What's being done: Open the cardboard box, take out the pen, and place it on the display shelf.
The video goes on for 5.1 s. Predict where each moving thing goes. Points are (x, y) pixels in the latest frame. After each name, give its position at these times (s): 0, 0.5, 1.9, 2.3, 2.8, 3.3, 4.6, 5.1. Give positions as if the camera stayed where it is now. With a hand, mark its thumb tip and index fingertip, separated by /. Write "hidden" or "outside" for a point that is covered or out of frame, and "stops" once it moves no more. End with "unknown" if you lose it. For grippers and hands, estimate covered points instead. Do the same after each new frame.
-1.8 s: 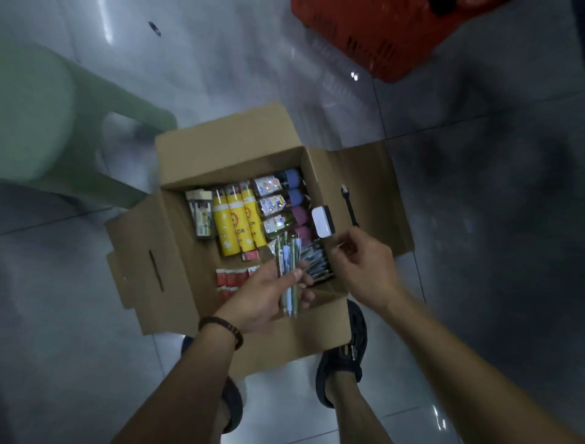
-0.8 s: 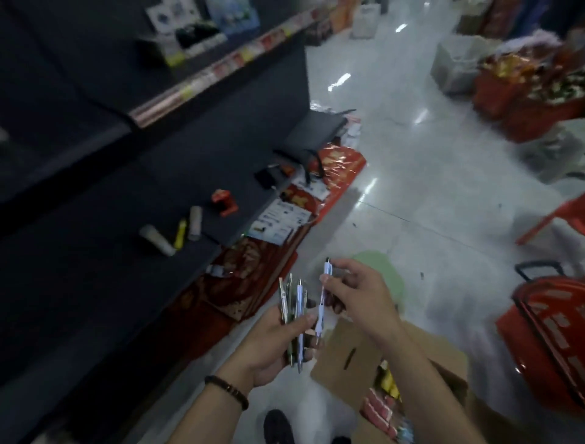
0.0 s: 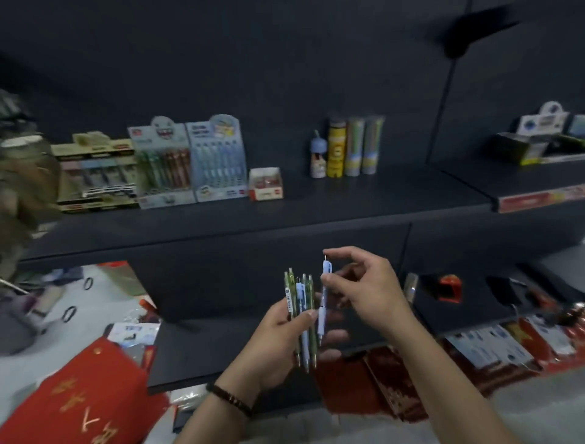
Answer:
bunch of green and blue pens: (301, 319) (206, 227) (168, 176) (124, 182) (106, 190) (111, 192) (124, 186) (125, 186)
light blue pen: (324, 298) (233, 175) hidden hidden hidden hidden hidden hidden
green pen: hidden hidden (177, 163) (148, 161) (138, 160) hidden hidden hidden
left hand: (314, 311)/(325, 300) (216, 221)/(221, 208) (179, 173)/(183, 165) (132, 178)/(138, 169) (108, 183)/(115, 174) (116, 187)/(124, 182) (131, 186)/(137, 182) (130, 184)/(138, 182)
right hand: (326, 275)/(325, 254) (241, 157)/(240, 146) (175, 149)/(181, 148) (149, 145)/(147, 137) (136, 144)/(136, 131) (134, 156)/(132, 152) (149, 149)/(147, 141) (135, 146)/(135, 143)

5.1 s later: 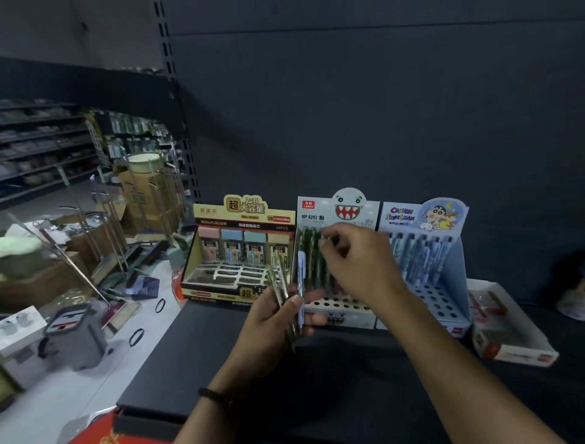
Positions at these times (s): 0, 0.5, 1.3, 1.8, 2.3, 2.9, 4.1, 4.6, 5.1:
bunch of green and blue pens: (288, 295) (300, 286) (389, 305) (380, 294) (317, 292) (261, 288) hidden hidden hidden
light blue pen: (301, 288) (349, 267) (445, 263) hidden hidden hidden hidden hidden hidden
green pen: hidden hidden hidden hidden (333, 278) (305, 263) hidden hidden hidden
left hand: (298, 295)/(306, 289) (308, 290)/(320, 280) (395, 312)/(400, 305) (389, 299)/(390, 289) (327, 307)/(336, 298) (272, 306)/(275, 301) (295, 322)/(299, 299) (301, 328)/(298, 299) (505, 427)/(512, 426)
right hand: (322, 239)/(319, 231) (359, 244)/(360, 222) (451, 241)/(449, 226) (432, 238)/(434, 234) (334, 258)/(336, 242) (308, 240)/(308, 231) (322, 240)/(321, 222) (308, 258)/(308, 238) (503, 416)/(492, 397)

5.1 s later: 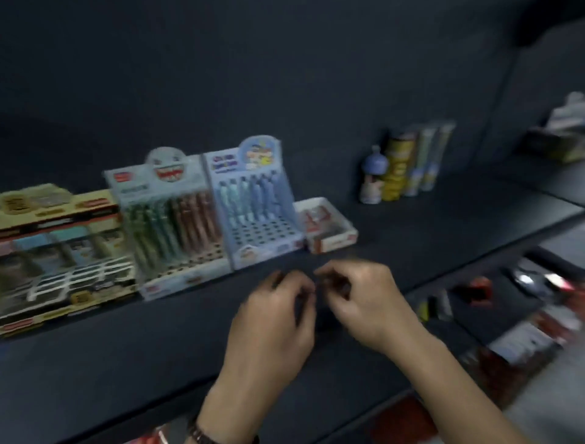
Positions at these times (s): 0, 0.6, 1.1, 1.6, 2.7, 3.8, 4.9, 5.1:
green pen: hidden hidden hidden hidden hidden outside (473, 437) (337, 337)
left hand: (314, 294)/(317, 291) outside outside outside outside outside outside outside/(287, 416)
right hand: (321, 288)/(314, 279) outside outside outside outside outside (471, 382)/(471, 353) (341, 282)/(339, 259)

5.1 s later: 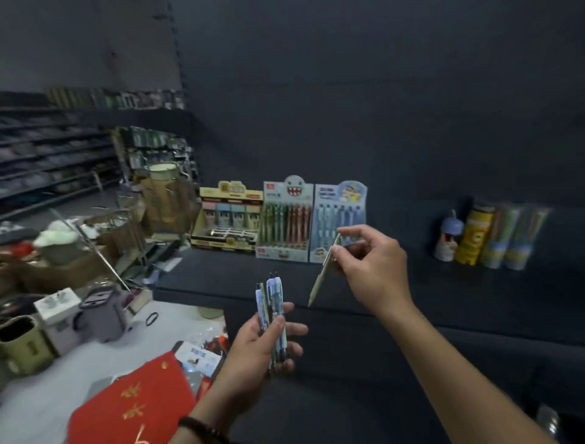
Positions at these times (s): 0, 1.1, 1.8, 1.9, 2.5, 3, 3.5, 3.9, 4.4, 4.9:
bunch of blue and green pens: (272, 320) (240, 240) (300, 231) (311, 232) (302, 230) (299, 233) (298, 237) (320, 233) stops
green pen: (324, 271) (260, 223) hidden hidden hidden hidden hidden hidden hidden hidden
pale mint pen: hidden hidden (309, 226) (322, 226) (330, 210) (318, 222) hidden hidden hidden hidden
light blue pen: hidden hidden hidden hidden hidden (308, 226) (313, 225) (351, 212) (354, 218) (355, 220)
left hand: (281, 318)/(291, 309) (249, 246)/(255, 244) (305, 230)/(315, 229) (317, 231)/(327, 232) (305, 237)/(314, 233) (304, 238)/(308, 235) (306, 240)/(310, 233) (324, 235)/(333, 238) (326, 245)/(333, 240) (326, 245)/(333, 240)
right hand: (335, 247)/(337, 235) (260, 212)/(258, 208) (312, 212)/(313, 206) (325, 213)/(326, 204) (333, 203)/(332, 189) (319, 210)/(317, 203) (310, 214)/(317, 206) (356, 201)/(362, 191) (354, 206)/(359, 195) (357, 208)/(360, 201)

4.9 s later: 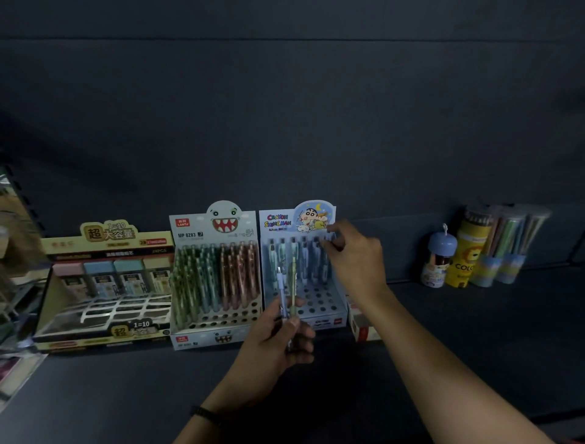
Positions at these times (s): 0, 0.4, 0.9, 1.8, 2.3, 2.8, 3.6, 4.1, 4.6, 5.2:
light blue pen: (327, 259) (315, 263) hidden hidden hidden hidden hidden hidden hidden hidden
green pen: (294, 288) (291, 289) (222, 286) (182, 291) (181, 296) hidden hidden hidden hidden hidden
light blue pen: hidden hidden (207, 305) (126, 318) (146, 310) (215, 286) (316, 262) (309, 266) hidden hidden
left hand: (295, 315)/(304, 303) (295, 315)/(298, 296) (224, 316)/(230, 300) (137, 330)/(139, 333) (155, 327)/(148, 320) (223, 309)/(211, 308) (307, 342)/(308, 313) (299, 346)/(305, 319) (367, 390)/(377, 372) unknown
right hand: (327, 241)/(330, 229) (313, 242)/(316, 243) (233, 269)/(227, 250) (179, 269)/(180, 253) (178, 287)/(174, 272) (218, 271)/(221, 256) (313, 248)/(313, 227) (304, 260)/(304, 247) (421, 358)/(427, 344) unknown

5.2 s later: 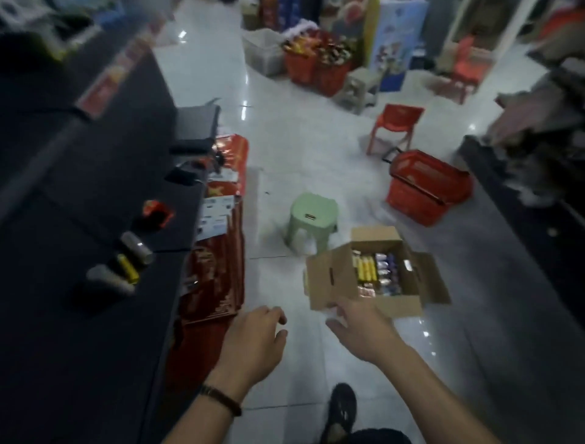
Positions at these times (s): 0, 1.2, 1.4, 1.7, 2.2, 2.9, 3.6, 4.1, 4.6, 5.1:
bunch of light blue pens: hidden hidden hidden hidden (403, 293) (391, 225) (316, 187) (20, 414) outside hidden
pale mint pen: hidden hidden hidden hidden hidden (398, 221) (319, 166) outside hidden hidden
left hand: (289, 327)/(288, 318) (398, 288)/(398, 288) (401, 296)/(399, 295) (401, 301)/(399, 300) (399, 294)/(401, 294) (397, 222)/(400, 224) (321, 178)/(319, 163) (29, 371)/(32, 346) unknown
right hand: (326, 317)/(328, 303) (415, 281)/(415, 277) (411, 283)/(414, 280) (411, 280)/(413, 281) (411, 279)/(412, 279) (397, 212)/(398, 213) (309, 150)/(298, 139) outside unknown

